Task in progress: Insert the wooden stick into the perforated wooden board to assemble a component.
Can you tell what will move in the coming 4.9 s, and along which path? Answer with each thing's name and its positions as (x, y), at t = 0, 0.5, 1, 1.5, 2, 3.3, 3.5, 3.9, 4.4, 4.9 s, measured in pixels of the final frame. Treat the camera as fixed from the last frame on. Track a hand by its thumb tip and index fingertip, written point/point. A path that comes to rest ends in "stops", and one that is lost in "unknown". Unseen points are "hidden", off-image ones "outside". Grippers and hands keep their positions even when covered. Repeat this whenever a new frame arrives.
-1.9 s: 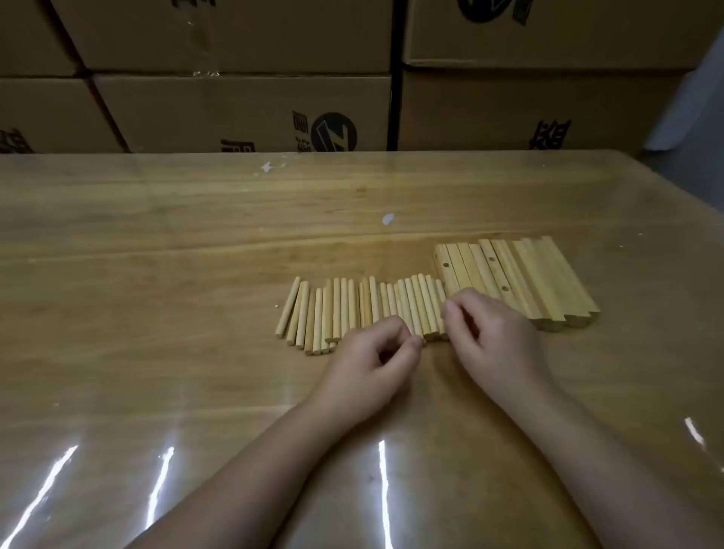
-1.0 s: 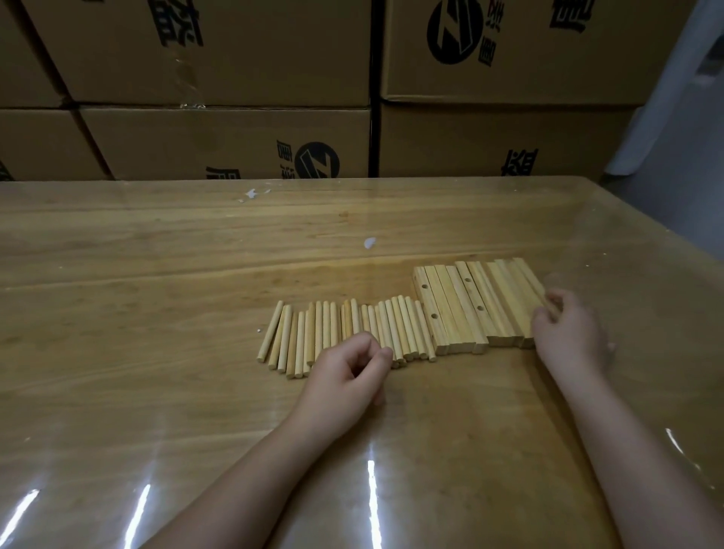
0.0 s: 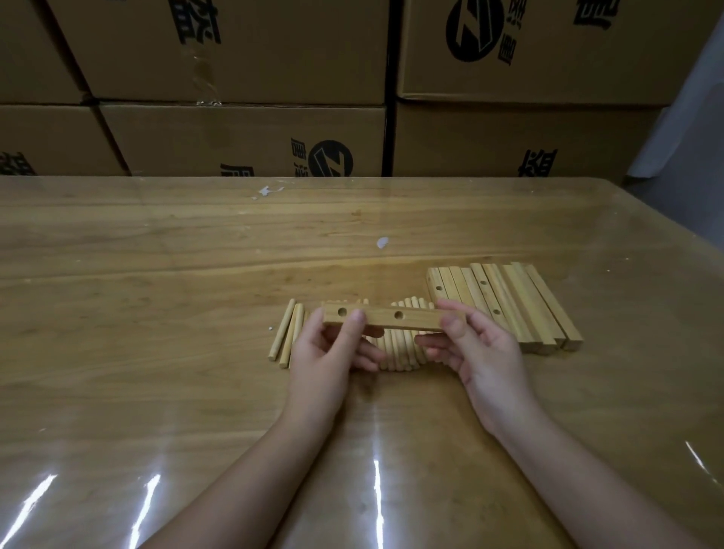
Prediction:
perforated wooden bar: (394, 317) (418, 314) (388, 315) (342, 314) (359, 310) (387, 313) (392, 316) stops
round wooden stick: hidden hidden hidden hidden hidden (434, 295) (443, 292) (448, 290) (454, 292) (454, 295)
left hand: (361, 313)/(364, 317) (388, 333)/(381, 319) (359, 312)/(362, 314) (352, 316)/(372, 315) (352, 309)/(391, 320) (371, 320)/(387, 291) (374, 323)/(392, 298) (376, 322)/(395, 297) (382, 324)/(399, 295) (384, 326)/(400, 294)
right hand: (443, 317)/(435, 298) (465, 302)/(467, 277) (442, 320)/(442, 330) (430, 332)/(431, 319) (410, 368)/(418, 306) (457, 309)/(445, 301) (460, 307)/(451, 302) (468, 304)/(457, 285) stops

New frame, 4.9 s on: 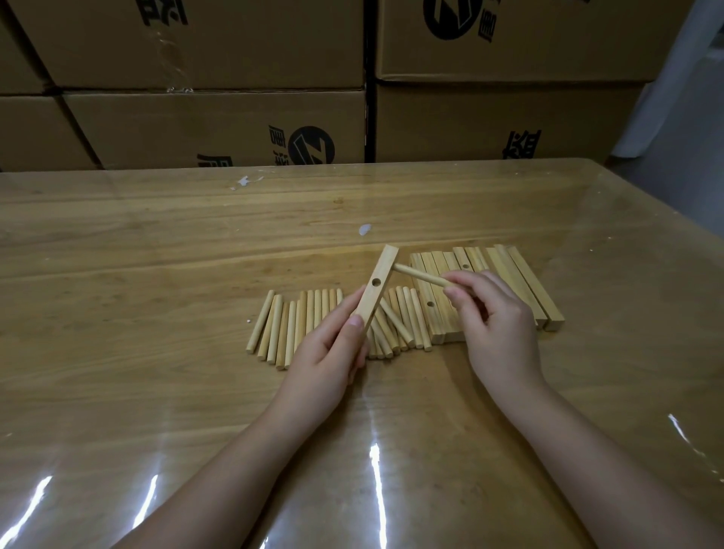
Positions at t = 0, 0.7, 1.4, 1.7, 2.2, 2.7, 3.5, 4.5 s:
perforated wooden bar: (366, 307) (368, 310) (369, 308) (370, 312) (350, 302) (358, 306) (342, 294) (346, 298)
round wooden stick: (433, 280) (435, 284) (436, 286) (437, 289) (416, 268) (423, 273) (395, 242) (396, 239)
left hand: (361, 313)/(376, 280) (361, 317)/(378, 284) (361, 317)/(378, 285) (365, 321)/(378, 287) (341, 309)/(360, 285) (351, 316)/(371, 286) (326, 300)/(344, 280) (330, 303)/(346, 281)
right hand: (452, 286)/(441, 270) (455, 286)/(441, 282) (456, 286)/(439, 301) (452, 286)/(445, 318) (450, 280)/(446, 272) (461, 279)/(450, 288) (436, 292)/(421, 279) (459, 282)/(479, 245)

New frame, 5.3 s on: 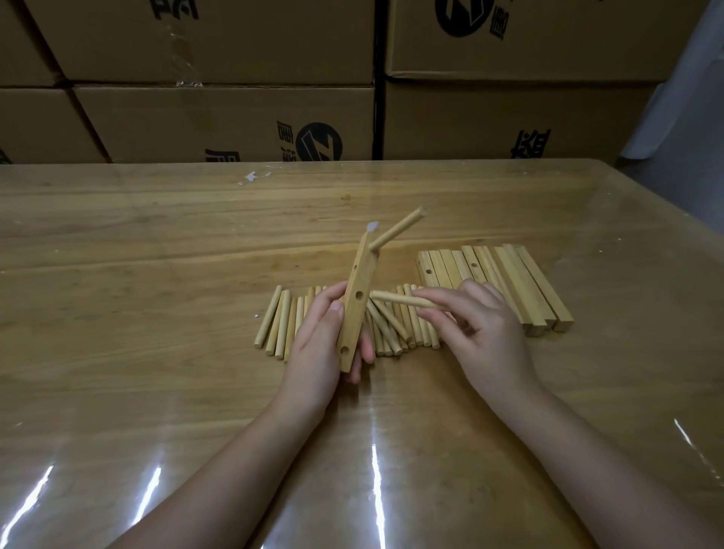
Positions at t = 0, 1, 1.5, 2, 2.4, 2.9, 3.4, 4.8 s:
perforated wooden bar: (358, 298) (360, 297) (362, 300) (369, 302) (368, 301) (375, 309) (369, 303) (375, 306)
round wooden stick: (397, 229) (409, 237) (418, 244) (426, 247) (426, 246) (420, 241) (406, 231) (422, 245)
round wooden stick: (409, 300) (408, 307) (416, 300) (406, 311) (408, 315) (414, 307) (412, 305) (419, 303)
left hand: (335, 298)/(359, 284) (348, 302)/(374, 310) (353, 305)/(378, 297) (354, 306)/(378, 292) (358, 305)/(386, 316) (373, 317)/(396, 322) (374, 317)/(392, 313) (376, 325)/(389, 307)
right hand: (421, 306)/(415, 287) (415, 317)/(414, 297) (418, 308)/(421, 297) (410, 316)/(388, 291) (408, 320)/(396, 305) (424, 312)/(403, 290) (419, 310)/(405, 295) (431, 301)/(419, 292)

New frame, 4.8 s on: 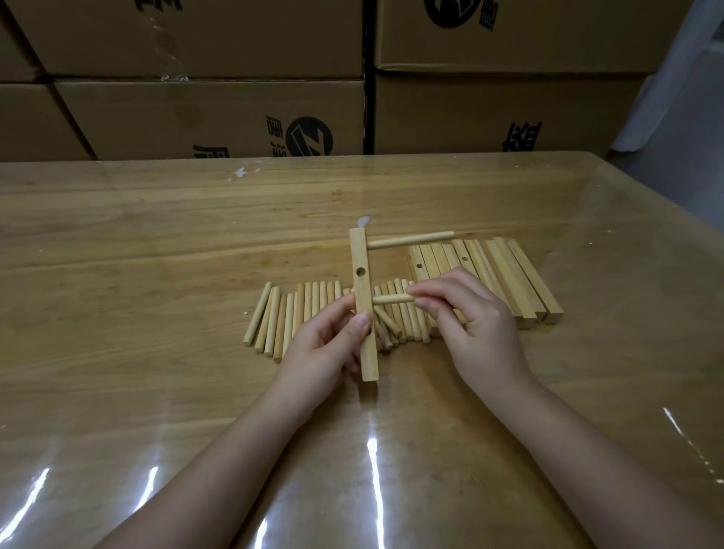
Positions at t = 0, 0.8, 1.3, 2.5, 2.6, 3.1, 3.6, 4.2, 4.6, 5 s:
perforated wooden bar: (364, 301) (355, 298) (353, 297) (340, 294) (342, 292) (342, 294) (346, 294) (345, 293) (345, 292) (340, 291)
round wooden stick: (411, 239) (398, 234) (399, 235) (369, 222) (374, 224) (371, 222) (379, 225) (380, 224) (373, 218) (359, 212)
round wooden stick: (408, 298) (404, 289) (405, 288) (382, 266) (385, 269) (384, 268) (391, 273) (392, 272) (387, 267) (378, 261)
round wooden stick: hidden hidden hidden (378, 309) (382, 310) (403, 298) (469, 274) (462, 281) (415, 292) (395, 313)
left hand: (365, 320)/(379, 302) (355, 308)/(376, 308) (354, 305)/(375, 296) (335, 294)/(360, 303) (335, 294)/(358, 303) (336, 295)/(361, 302) (340, 298)/(363, 307) (341, 298)/(364, 304) (340, 295)/(366, 303) (340, 294)/(365, 297)
right hand: (420, 295)/(408, 286) (450, 274)/(432, 264) (448, 275)/(436, 280) (387, 339)/(370, 316) (391, 337)/(376, 312) (430, 303)/(421, 282) (464, 280)/(472, 246) (457, 271)/(461, 249) (416, 301)/(407, 275) (403, 310)/(389, 294)

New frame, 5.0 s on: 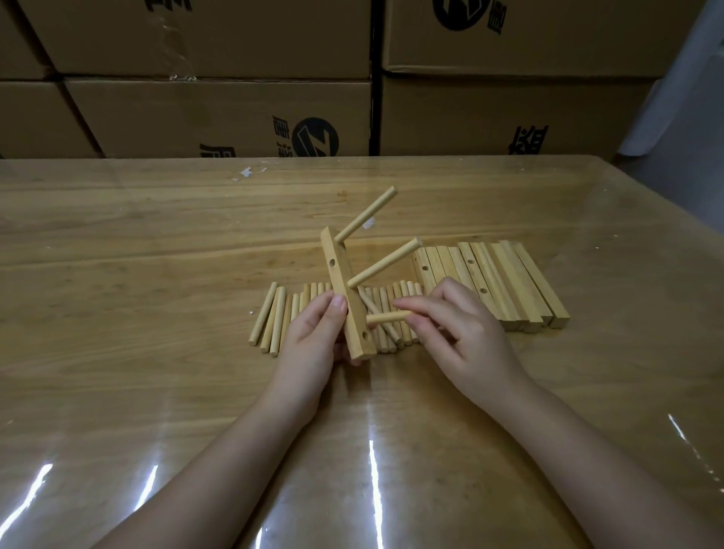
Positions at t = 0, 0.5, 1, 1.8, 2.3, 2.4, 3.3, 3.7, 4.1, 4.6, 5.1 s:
perforated wooden bar: (346, 292) (334, 286) (333, 285) (320, 278) (331, 277) (333, 281) (339, 287) (343, 290) (346, 288) (350, 287) (364, 292)
round wooden stick: (366, 214) (323, 203) (306, 206) (288, 203) (323, 201) (326, 204) (341, 211) (355, 215) (366, 215) (375, 214) (413, 234)
round wooden stick: (385, 263) (361, 243) (360, 245) (347, 245) (374, 251) (377, 256) (385, 261) (394, 268) (399, 271) (404, 273) (423, 291)
round wooden stick: (402, 315) (405, 312) (432, 287) (413, 309) (407, 307) (407, 306) (408, 312) (410, 315) (411, 318) (413, 320) (416, 326)
left hand: (347, 296)/(372, 299) (347, 300)/(356, 284) (357, 310)/(348, 281) (359, 313)/(342, 271) (368, 321)/(367, 293) (369, 322)/(367, 293) (371, 327)/(371, 306) (374, 333)/(372, 311) (376, 334)/(375, 309) (377, 336)/(379, 314) (378, 340)/(380, 302)
right hand: (410, 313)/(395, 296) (407, 314)/(396, 295) (422, 299)/(425, 292) (407, 316)/(400, 300) (423, 304)/(409, 296) (424, 301)/(410, 295) (434, 304)/(412, 305) (432, 308)/(413, 308) (428, 309)/(414, 310) (425, 315)/(414, 313) (421, 322)/(412, 315)

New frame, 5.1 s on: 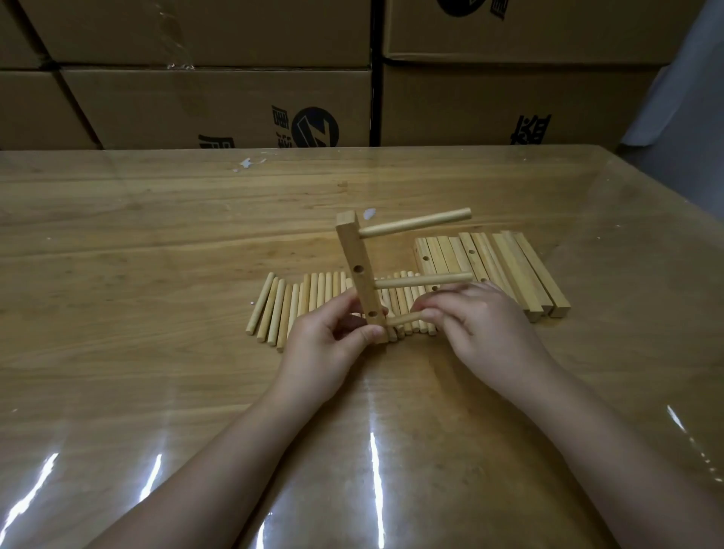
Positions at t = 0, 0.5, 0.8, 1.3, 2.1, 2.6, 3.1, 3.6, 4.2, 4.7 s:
perforated wooden bar: (364, 282) (353, 272) (356, 268) (352, 271) (350, 274) (352, 277) (360, 279) (366, 274) (350, 267) (343, 294)
round wooden stick: (414, 223) (376, 195) (386, 199) (373, 194) (367, 197) (377, 203) (398, 209) (416, 210) (367, 199) (295, 225)
round wooden stick: (423, 281) (405, 254) (407, 253) (403, 252) (400, 255) (404, 262) (415, 272) (420, 273) (392, 238) (360, 239)
round wooden stick: (416, 316) (421, 297) (424, 295) (426, 297) (417, 314) (411, 319) (413, 323) (412, 321) (419, 277) (417, 249)
left hand: (379, 330)/(381, 292) (375, 320)/(380, 290) (372, 317)/(374, 286) (371, 319)/(378, 291) (374, 320)/(378, 298) (374, 325)/(380, 298) (374, 327)/(376, 313) (375, 322)/(369, 285) (369, 308)/(361, 279) (371, 293)/(380, 297)
right hand: (421, 311)/(412, 305) (433, 289)/(426, 266) (444, 281)/(438, 276) (448, 281)/(441, 282) (426, 317)/(406, 305) (427, 327)/(411, 322) (418, 317)/(400, 313) (415, 317)/(398, 307) (419, 297)/(409, 286) (402, 309)/(405, 299)

